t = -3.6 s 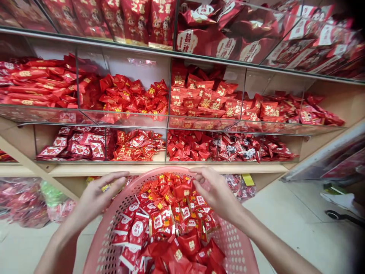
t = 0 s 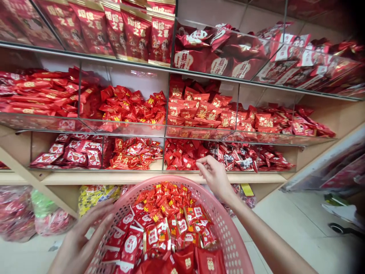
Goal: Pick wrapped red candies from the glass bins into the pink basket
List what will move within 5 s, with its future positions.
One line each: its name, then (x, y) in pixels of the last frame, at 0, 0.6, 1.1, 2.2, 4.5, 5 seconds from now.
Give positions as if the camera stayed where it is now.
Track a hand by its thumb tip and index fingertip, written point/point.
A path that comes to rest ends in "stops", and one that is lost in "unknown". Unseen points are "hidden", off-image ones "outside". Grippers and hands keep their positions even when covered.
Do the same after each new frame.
left hand: (112, 220)/(116, 208) (145, 233)/(151, 229) (141, 237)/(144, 241) (144, 222)/(143, 233) unknown
right hand: (198, 164)/(196, 166) (174, 224)/(172, 231) (180, 225)/(179, 234) (165, 243)/(165, 240) (201, 161)/(198, 162) (202, 159)/(202, 162)

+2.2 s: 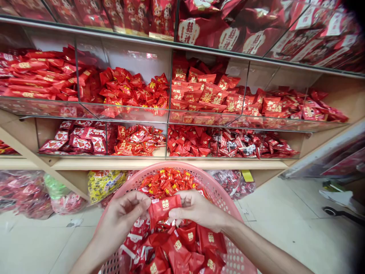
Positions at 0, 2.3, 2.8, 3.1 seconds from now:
right hand: (170, 218)/(170, 215) (203, 147)/(200, 148) (204, 145)/(204, 148) (208, 141)/(207, 145)

